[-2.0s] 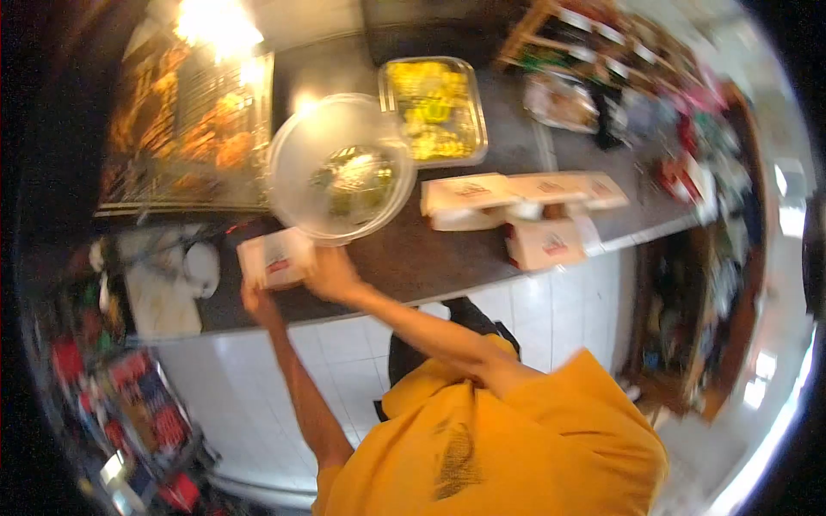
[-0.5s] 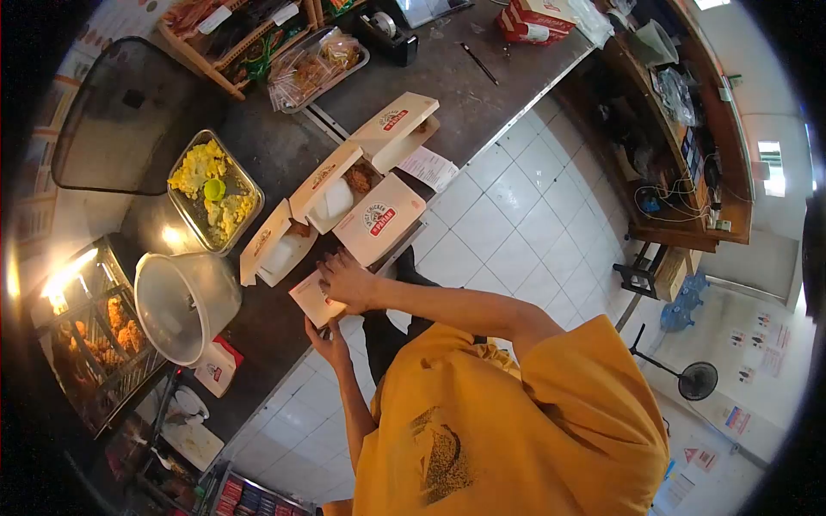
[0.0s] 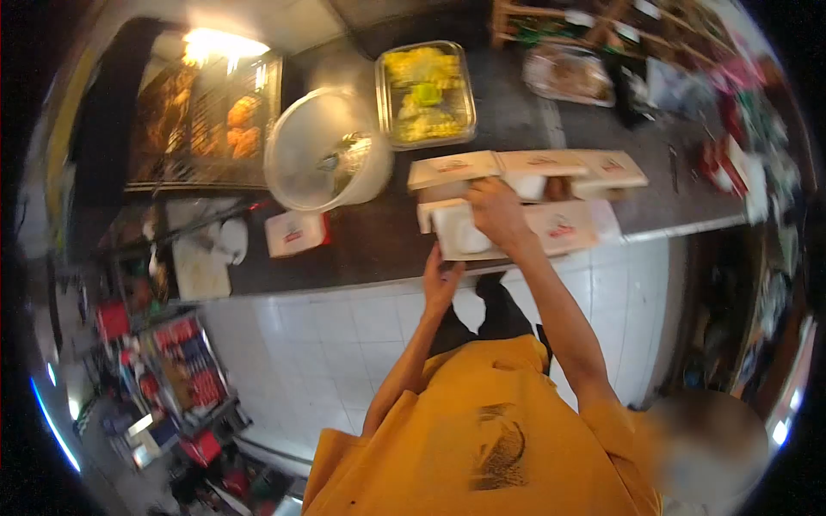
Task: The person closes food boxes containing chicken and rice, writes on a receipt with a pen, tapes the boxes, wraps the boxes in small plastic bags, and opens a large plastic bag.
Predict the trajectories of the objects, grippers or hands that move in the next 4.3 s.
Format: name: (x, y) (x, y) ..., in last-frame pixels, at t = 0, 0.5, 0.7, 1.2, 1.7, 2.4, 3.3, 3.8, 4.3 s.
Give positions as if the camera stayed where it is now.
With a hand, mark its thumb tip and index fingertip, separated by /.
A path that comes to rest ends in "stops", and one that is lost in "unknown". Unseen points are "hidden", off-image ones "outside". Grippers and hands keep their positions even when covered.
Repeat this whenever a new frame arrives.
small food box: (296, 233) (293, 231) (325, 238) (397, 247) (385, 234) (396, 231) stops
left hand: (460, 265)/(440, 244) (286, 245)/(278, 240) (319, 262)/(298, 253) (383, 275)/(364, 256) (391, 262)/(378, 247) (466, 322)/(446, 318) (497, 325)/(473, 326) (491, 317)/(467, 317) (500, 303)/(478, 300)
right hand: (475, 206)/(468, 202) (311, 235)/(317, 209) (343, 256)/(353, 226) (393, 266)/(389, 250) (389, 222)/(385, 210) (584, 73)/(581, 67) (584, 84)/(577, 70) (596, 74)/(595, 67) (602, 89)/(598, 84)

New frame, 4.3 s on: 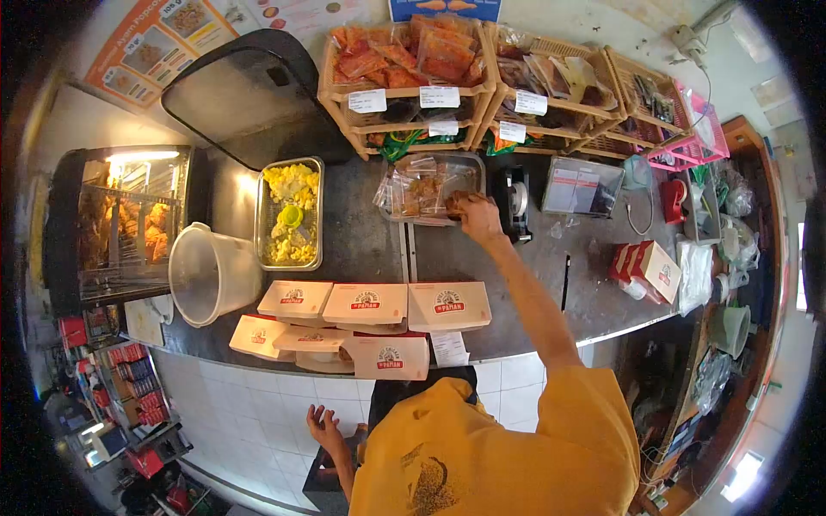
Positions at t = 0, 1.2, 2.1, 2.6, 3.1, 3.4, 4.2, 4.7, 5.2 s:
bunch of sauce packets: (461, 206) (394, 424) (349, 432) (311, 442) (310, 435) (314, 428) (304, 428) stops
small sauce packet: hidden hidden hidden (366, 379) (305, 335) stops
small sauce packet: hidden hidden hidden hidden hidden hidden (359, 339) (322, 322) hidden
left hand: (326, 412)/(313, 405) (386, 413)/(399, 399) (336, 422)/(347, 408) (302, 433)/(307, 422) (290, 418)/(310, 410) (296, 413)/(314, 405) (289, 414)/(296, 406) (284, 419)/(290, 401) (282, 420)/(288, 399)
right hand: (468, 210)/(464, 204) (460, 410)/(456, 413) (358, 424)/(359, 415) (344, 391)/(345, 389) (306, 423)/(302, 418) (325, 418)/(327, 410) (371, 339)/(365, 332) (346, 348)/(346, 337) (293, 391)/(292, 385)

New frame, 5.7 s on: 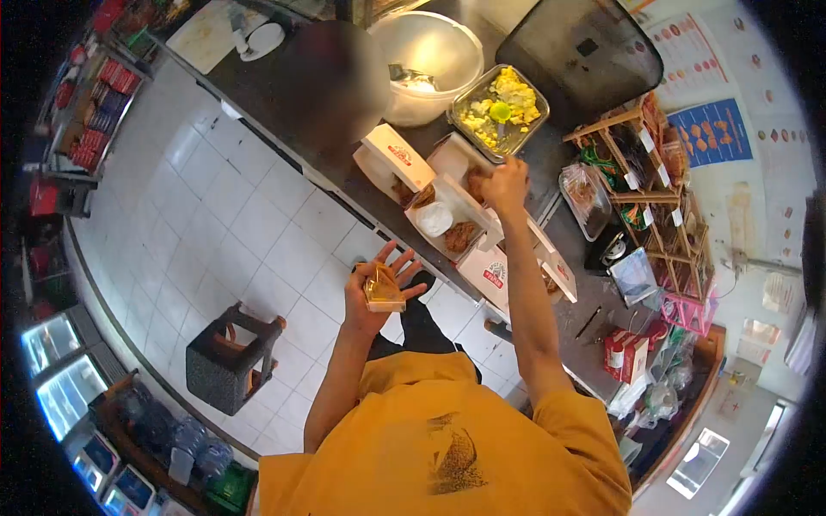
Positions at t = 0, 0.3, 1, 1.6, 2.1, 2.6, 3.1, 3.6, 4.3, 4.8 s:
bunch of sauce packets: (382, 289) (388, 276) (347, 280) (398, 279) (422, 285) (445, 262) (449, 288) (599, 219) stops
small sauce packet: hidden hidden hidden hidden (519, 346) (494, 328) hidden hidden hidden hidden
left hand: (371, 262)/(395, 244) (357, 243)/(393, 232) (310, 255)/(342, 241) (398, 243)/(441, 260) (449, 260)/(473, 280) (487, 247)/(506, 265) (507, 270)/(521, 285) (604, 211)/(607, 235) (637, 363)/(619, 385) (530, 320)/(523, 327)
right hand: (485, 174)/(497, 170) (393, 259)/(386, 247) (384, 209)/(395, 196) (430, 278)/(434, 268) (527, 353)/(524, 351) (506, 329)/(499, 325) (532, 352)/(533, 344) (573, 347)/(578, 342) (568, 385)/(572, 389) (576, 368)/(567, 367)

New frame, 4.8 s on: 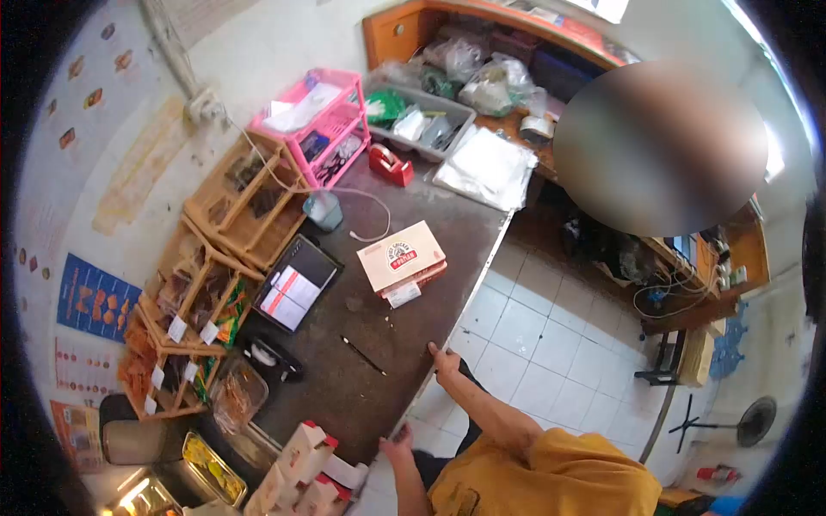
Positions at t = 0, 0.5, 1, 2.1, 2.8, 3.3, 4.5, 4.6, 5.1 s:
white paper receipt: (345, 472) (345, 472) (345, 472) (345, 472) (349, 399) (346, 401) (332, 406) (331, 407) (320, 420)
black pen: (364, 355) (364, 355) (364, 355) (364, 355) (364, 355) (357, 353) (345, 418) (345, 408) (327, 399)
left hand: (370, 434)/(387, 423) (435, 497)/(440, 494) outside outside/(351, 511) (334, 407)/(308, 404) (371, 412)/(345, 404) (374, 414)/(340, 404) (374, 413)/(340, 404) (364, 456)/(340, 457)
right hand: (432, 344)/(439, 344) (500, 355)/(495, 341) (473, 440)/(470, 428) (347, 471)/(351, 463) (365, 400)/(368, 388) (357, 357)/(368, 353) (360, 411)/(354, 409) (360, 405)/(357, 401) (334, 442)/(337, 425)

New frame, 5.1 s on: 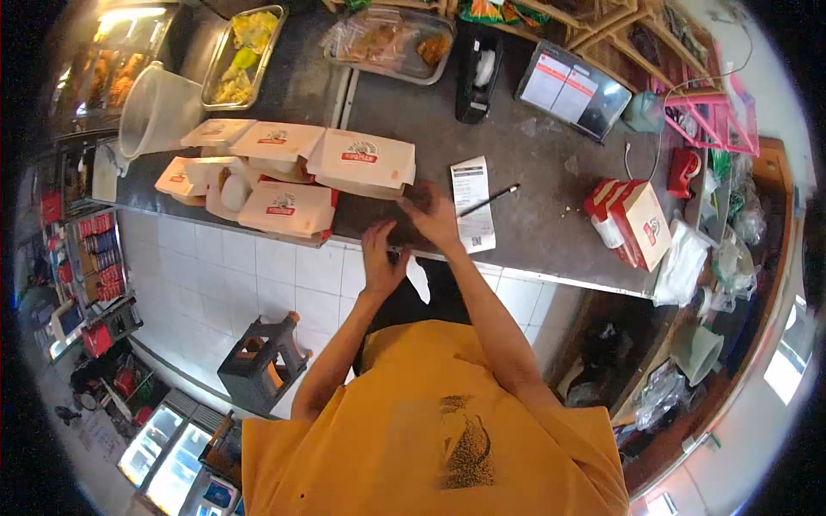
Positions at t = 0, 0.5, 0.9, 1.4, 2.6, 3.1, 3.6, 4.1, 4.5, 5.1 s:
large chicken and rice box: (365, 163) (424, 205) (426, 207) (424, 208) (430, 204) (429, 199) (428, 200) (425, 199) (422, 197) (414, 196)
large chicken and rice box: (287, 209) (287, 209) (287, 209) (287, 209) (287, 209) (287, 209) (287, 209) (287, 209) (287, 209) (304, 220)
left hand: (407, 246)/(393, 219) (384, 219)/(369, 197) (374, 224)/(367, 206) (391, 244)/(361, 209) (414, 246)/(418, 228) (415, 240)/(429, 225) (417, 235)/(429, 223) (418, 236)/(428, 219) (419, 235)/(424, 219) (273, 242)/(267, 235)
right hand: (408, 201)/(427, 191) (476, 217)/(477, 192) (479, 211)/(478, 191) (479, 227)/(475, 196) (487, 180)/(490, 162) (482, 94)/(494, 95) (481, 121)/(488, 130) (439, 234)/(441, 239) (444, 235)/(446, 233) (343, 230)/(347, 220)

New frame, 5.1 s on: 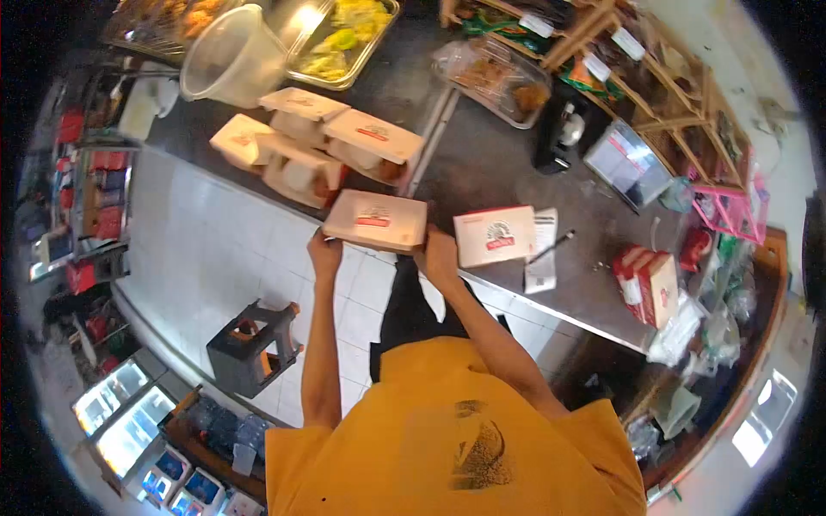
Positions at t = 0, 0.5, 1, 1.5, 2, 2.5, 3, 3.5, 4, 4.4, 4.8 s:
large chicken and rice box: (376, 221) (469, 242) (508, 238) (506, 239) (510, 240) (512, 239) (511, 233) (513, 233) (508, 232) (497, 234) (497, 234)
left hand: (334, 234)/(329, 225) (421, 267)/(422, 261) (449, 247)/(431, 227) (456, 249)/(449, 234) (469, 265)/(461, 238) (480, 273)/(490, 248) (489, 266)/(496, 247) (491, 263)/(499, 245) (487, 267)/(506, 250) (484, 276)/(497, 258) (431, 259)/(421, 232)
right hand: (414, 241)/(420, 232) (509, 259)/(517, 239) (556, 240)/(554, 217) (546, 249)/(546, 230) (539, 261)/(544, 233) (541, 272)/(540, 252) (565, 145)/(561, 155) (552, 174)/(549, 183) (504, 266)/(503, 269) (503, 267)/(508, 273) (516, 224)/(525, 220)

